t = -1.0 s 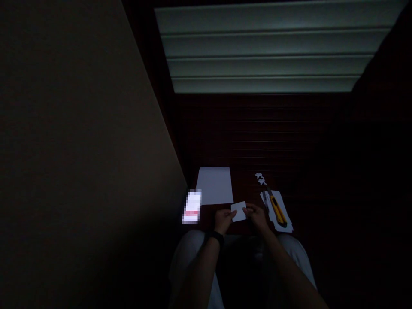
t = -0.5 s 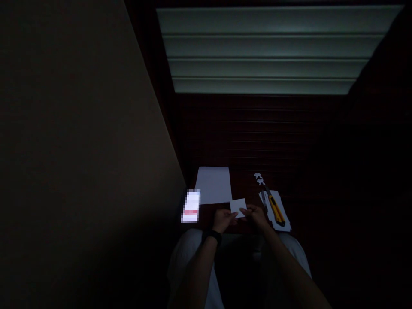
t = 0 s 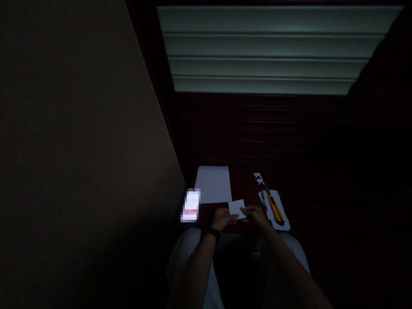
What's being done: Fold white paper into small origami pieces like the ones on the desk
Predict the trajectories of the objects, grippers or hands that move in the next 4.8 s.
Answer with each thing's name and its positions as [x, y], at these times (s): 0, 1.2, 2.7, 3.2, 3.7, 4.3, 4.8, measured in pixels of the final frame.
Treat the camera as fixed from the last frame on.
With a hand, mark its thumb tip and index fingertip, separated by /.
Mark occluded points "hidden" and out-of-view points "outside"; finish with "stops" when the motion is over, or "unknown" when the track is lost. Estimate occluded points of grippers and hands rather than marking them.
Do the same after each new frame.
small white folded paper: [237, 209] [236, 209] [233, 187] [232, 185] [234, 189] stops
left hand: [239, 216]/[237, 214] [233, 206]/[233, 212] [232, 181]/[233, 184] [233, 181]/[234, 184] [234, 186]/[235, 180] stops
right hand: [243, 209]/[244, 212] [240, 207]/[240, 212] [238, 190]/[232, 186] [237, 190]/[236, 191] [238, 183]/[238, 187] [240, 182]/[241, 187] [244, 179]/[239, 186]

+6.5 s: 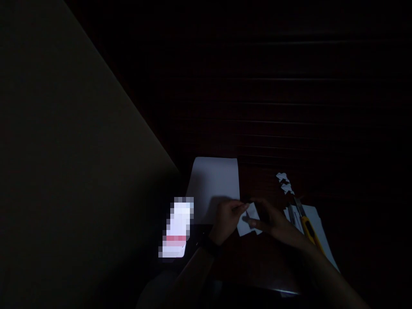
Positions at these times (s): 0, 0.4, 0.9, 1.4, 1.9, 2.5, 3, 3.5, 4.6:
small white folded paper: [249, 220] [250, 216] [251, 219] [252, 219] [256, 214] [256, 210] [253, 210] [249, 207] [253, 203]
left hand: [247, 205]/[249, 209] [246, 203]/[248, 208] [249, 207]/[248, 205] [249, 207]/[246, 205] [250, 208]/[245, 201] [248, 207]/[244, 200] [246, 207]/[246, 202] [241, 201]/[245, 198] [246, 203]/[245, 192]
right hand: [253, 222]/[251, 201] [255, 210]/[248, 207] [256, 213]/[249, 202] [257, 211]/[250, 203] [261, 206]/[253, 201] [260, 207]/[255, 197] [258, 211]/[252, 203] [257, 213]/[251, 206] [255, 208]/[255, 195]

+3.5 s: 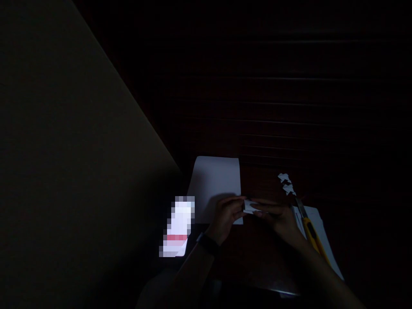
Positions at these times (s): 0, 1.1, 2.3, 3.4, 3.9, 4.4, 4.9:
left hand: [243, 200]/[246, 197] [247, 202]/[246, 192] [245, 200]/[248, 192] [252, 208]/[258, 202] [254, 208]/[258, 202] [258, 210]/[262, 203] [251, 204]/[258, 198]
right hand: [258, 212]/[253, 205] [257, 208]/[256, 195] [252, 212]/[252, 199] [249, 213]/[246, 209] [250, 213]/[246, 207] [253, 212]/[250, 209] [250, 216]/[249, 207]

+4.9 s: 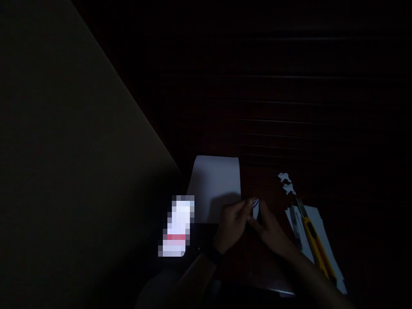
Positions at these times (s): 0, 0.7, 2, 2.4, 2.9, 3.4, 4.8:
left hand: [252, 205]/[258, 199] [252, 208]/[252, 203] [242, 207]/[243, 195] [246, 204]/[246, 198] [255, 210]/[256, 211] [250, 206]/[252, 203] [247, 205]/[249, 202]
right hand: [250, 217]/[249, 208] [261, 207]/[254, 205] [261, 206]/[260, 199] [267, 202]/[269, 198] [269, 203]/[267, 200] [270, 204]/[269, 203] [263, 205]/[261, 209]

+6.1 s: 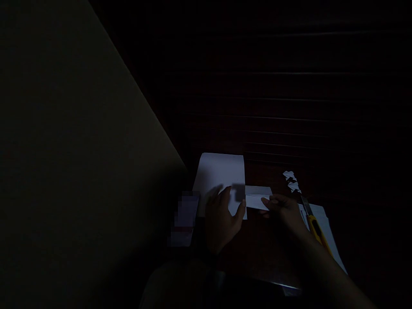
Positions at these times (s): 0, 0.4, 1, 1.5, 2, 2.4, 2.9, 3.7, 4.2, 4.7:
small white folded paper: [258, 197] [255, 195] [254, 200] [252, 202] [253, 201] [253, 201] [250, 197] [253, 203] [249, 200] [252, 202]
left hand: [243, 203]/[236, 188] [221, 208]/[209, 192] [243, 206]/[241, 193] [249, 203]/[249, 199] [255, 204]/[254, 199] [254, 202]/[253, 198] [252, 198]/[251, 192] [254, 206]/[256, 205] [254, 200]/[256, 199] [256, 203]/[259, 202]
right hand: [265, 199]/[264, 198] [263, 197]/[263, 197] [261, 201]/[258, 200] [260, 203]/[257, 202] [260, 204]/[256, 200] [260, 203]/[257, 198] [262, 199]/[262, 200] [262, 200]/[262, 203] [265, 196]/[263, 198] [264, 198]/[258, 198]

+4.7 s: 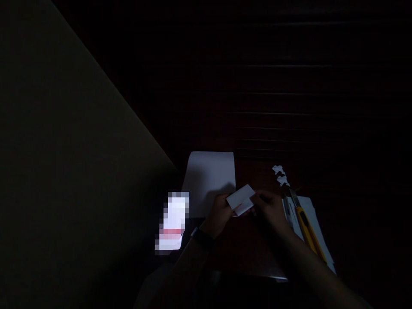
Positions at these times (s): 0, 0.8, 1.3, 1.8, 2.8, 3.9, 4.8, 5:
small white folded paper: [241, 199] [240, 198] [237, 198] [242, 203] [247, 208] [245, 208] [240, 203] [239, 201]
right hand: [253, 195]/[248, 195] [253, 194]/[253, 193] [254, 198]/[252, 189] [255, 196]/[250, 201] [256, 197]/[254, 203] [254, 198]/[253, 204] [253, 198]/[251, 209] [250, 198]/[249, 209]

